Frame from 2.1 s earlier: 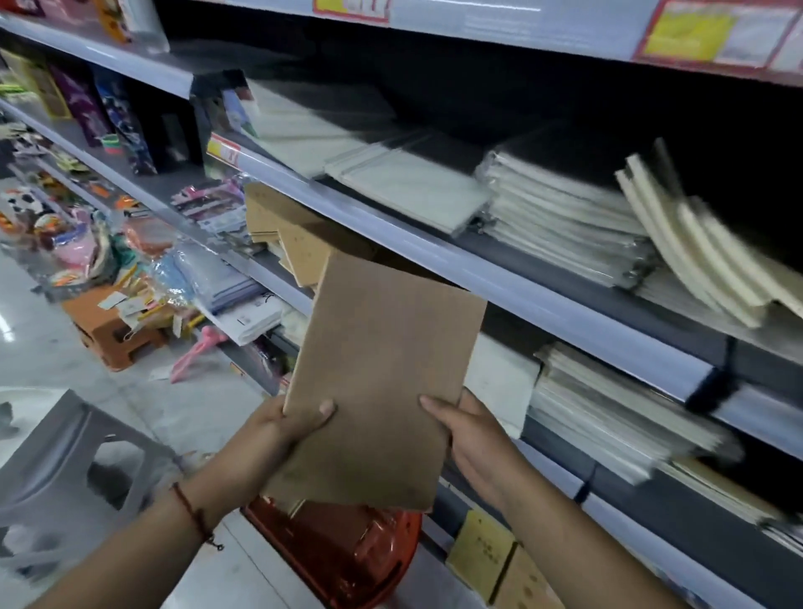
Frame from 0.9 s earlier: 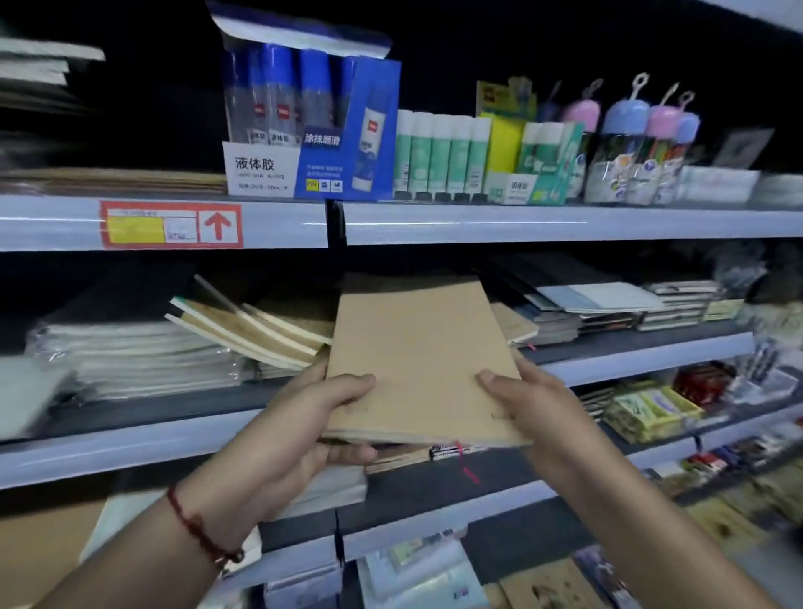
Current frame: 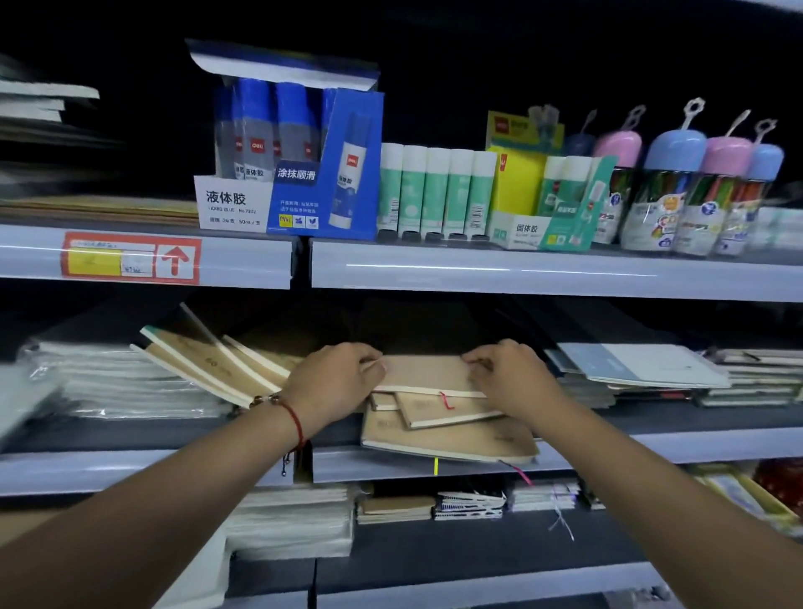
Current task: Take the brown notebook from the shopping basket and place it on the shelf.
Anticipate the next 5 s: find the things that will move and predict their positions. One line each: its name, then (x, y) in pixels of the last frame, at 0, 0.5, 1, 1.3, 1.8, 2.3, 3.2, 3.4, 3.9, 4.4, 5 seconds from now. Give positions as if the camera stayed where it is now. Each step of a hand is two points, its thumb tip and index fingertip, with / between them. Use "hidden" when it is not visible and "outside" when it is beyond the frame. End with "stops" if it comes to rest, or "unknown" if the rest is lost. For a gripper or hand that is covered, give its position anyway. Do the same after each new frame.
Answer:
brown notebook: (427, 370) (415, 370) (406, 385) stops
left hand: (387, 359)/(383, 351) (383, 377)/(372, 342) outside outside outside outside outside outside outside outside outside
right hand: (473, 366)/(461, 359) (454, 387)/(447, 371) outside outside outside outside outside outside outside outside outside

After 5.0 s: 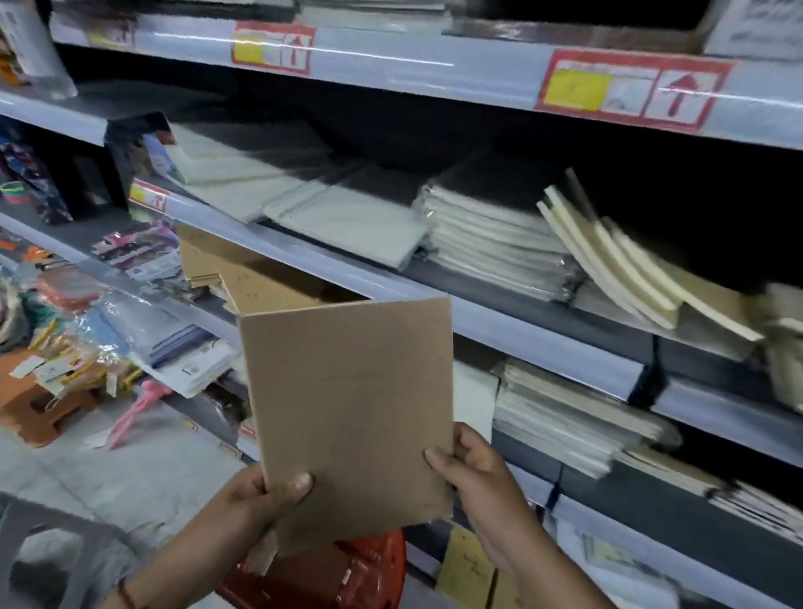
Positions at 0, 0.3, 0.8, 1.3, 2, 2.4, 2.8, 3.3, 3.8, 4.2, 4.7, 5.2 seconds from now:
brown notebook: (354, 421) (448, 411) (711, 428) outside outside outside outside outside stops
left hand: (319, 480)/(333, 450) (392, 461)/(407, 442) (589, 451)/(608, 419) outside outside outside outside (773, 425)/(752, 451) outside/(273, 608) outside (262, 563)/(260, 562) (285, 568)/(276, 562)
right hand: (429, 451)/(422, 437) (519, 478)/(517, 451) outside outside outside outside outside outside (386, 594)/(370, 584) (327, 569)/(324, 578) (299, 542)/(301, 537) (304, 532)/(299, 516)

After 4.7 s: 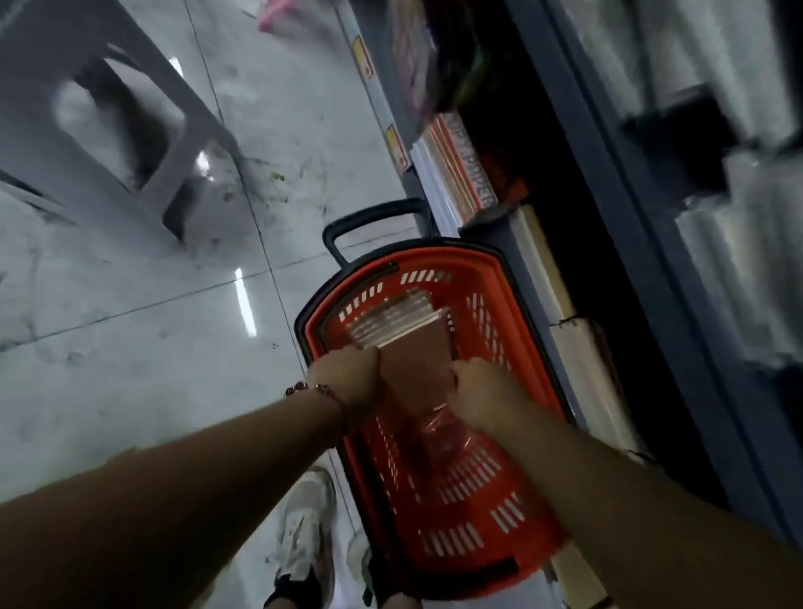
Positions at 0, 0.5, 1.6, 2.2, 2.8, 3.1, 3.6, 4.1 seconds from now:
brown notebook: (415, 364) (421, 369) (513, 376) hidden hidden hidden hidden hidden
left hand: (383, 380)/(378, 369) (395, 374)/(386, 353) (494, 516)/(503, 393) unknown
right hand: (446, 391)/(447, 375) (438, 346)/(441, 318) (678, 543)/(654, 523) unknown

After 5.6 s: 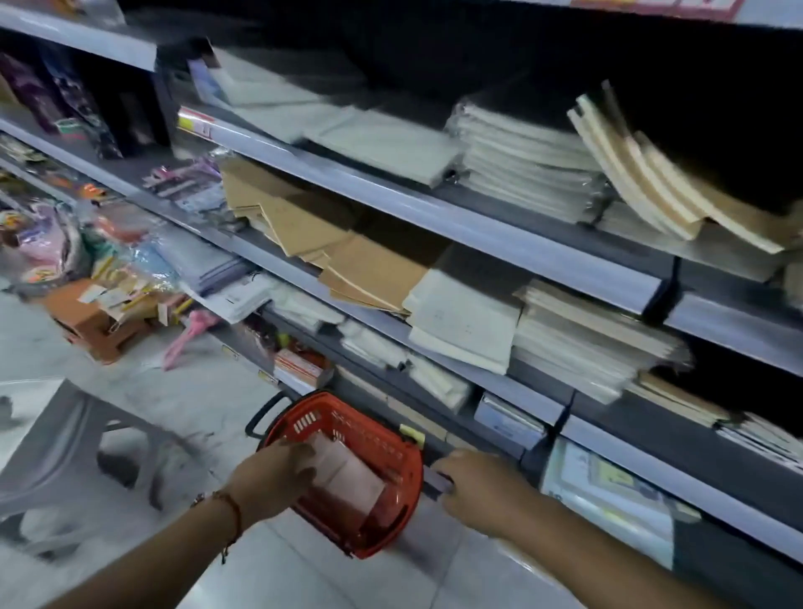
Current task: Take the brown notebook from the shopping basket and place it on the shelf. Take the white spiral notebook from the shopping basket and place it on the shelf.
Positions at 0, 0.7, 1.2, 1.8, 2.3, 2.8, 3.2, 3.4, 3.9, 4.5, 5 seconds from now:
white spiral notebook: (350, 480) (350, 480) (350, 480) (343, 492) (347, 470) (305, 422) (319, 408) (315, 401) (305, 386) (308, 372) (304, 302)
left hand: (316, 470)/(316, 462) (275, 441)/(281, 440) (302, 458)/(307, 458) (320, 472)/(320, 477) (331, 446)/(330, 436) (282, 464)/(280, 429) (278, 433)/(283, 424) (276, 428)/(282, 414) (271, 409)/(279, 390) (269, 392)/(276, 372) (269, 308)/(272, 308)
right hand: (442, 492)/(451, 500) (369, 456)/(365, 459) (333, 464)/(339, 453) (334, 456)/(338, 447) (339, 444)/(339, 448) (295, 424)/(297, 421) (321, 432)/(334, 428) (315, 437)/(316, 428) (293, 409)/(308, 399) (294, 402)/(301, 390) (304, 322)/(306, 321)

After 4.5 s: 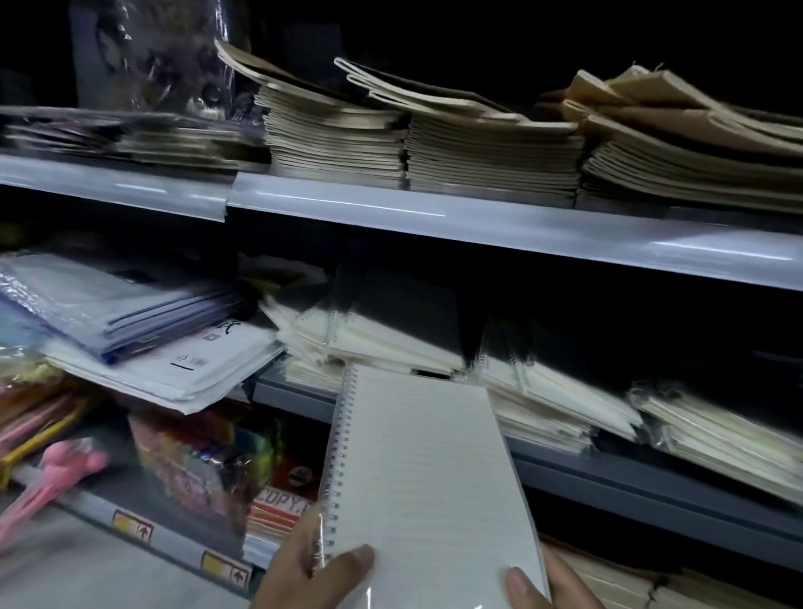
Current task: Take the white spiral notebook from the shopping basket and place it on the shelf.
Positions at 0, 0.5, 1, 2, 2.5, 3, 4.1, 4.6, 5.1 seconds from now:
white spiral notebook: (427, 496) (370, 337) (362, 313) (362, 322) stops
left hand: (382, 578)/(372, 502) (324, 327)/(329, 329) (315, 297)/(316, 292) outside outside outside outside outside outside
right hand: (493, 599)/(470, 548) (422, 347)/(416, 350) (399, 330)/(406, 332) outside outside outside outside outside outside

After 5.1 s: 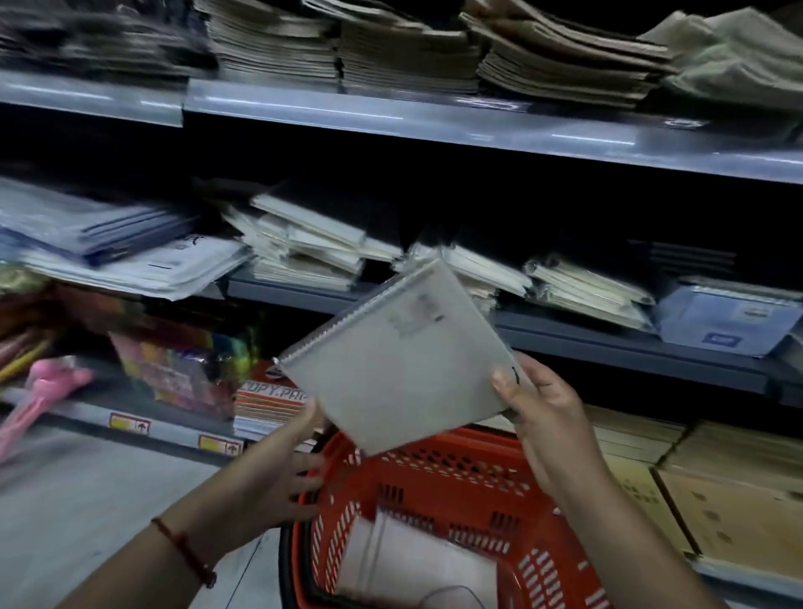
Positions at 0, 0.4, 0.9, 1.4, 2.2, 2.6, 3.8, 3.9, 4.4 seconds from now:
white spiral notebook: (404, 358) (335, 379) (308, 247) (302, 197) (309, 211) (309, 211) hidden hidden hidden
white spiral notebook: (433, 568) (433, 568) (433, 568) (433, 568) (433, 568) (433, 568) (438, 581) (437, 578) (453, 518)
left hand: (315, 392)/(334, 427) (298, 391)/(312, 374) (254, 320)/(268, 292) (259, 199)/(265, 203) (322, 359)/(322, 326) (379, 535)/(379, 495) unknown
right hand: (488, 378)/(491, 351) (379, 472)/(388, 385) (366, 287)/(365, 244) (334, 199)/(345, 217) (373, 357)/(368, 340) (445, 552)/(450, 522) (439, 572)/(446, 538) (441, 566)/(448, 540) (462, 498)/(463, 481)

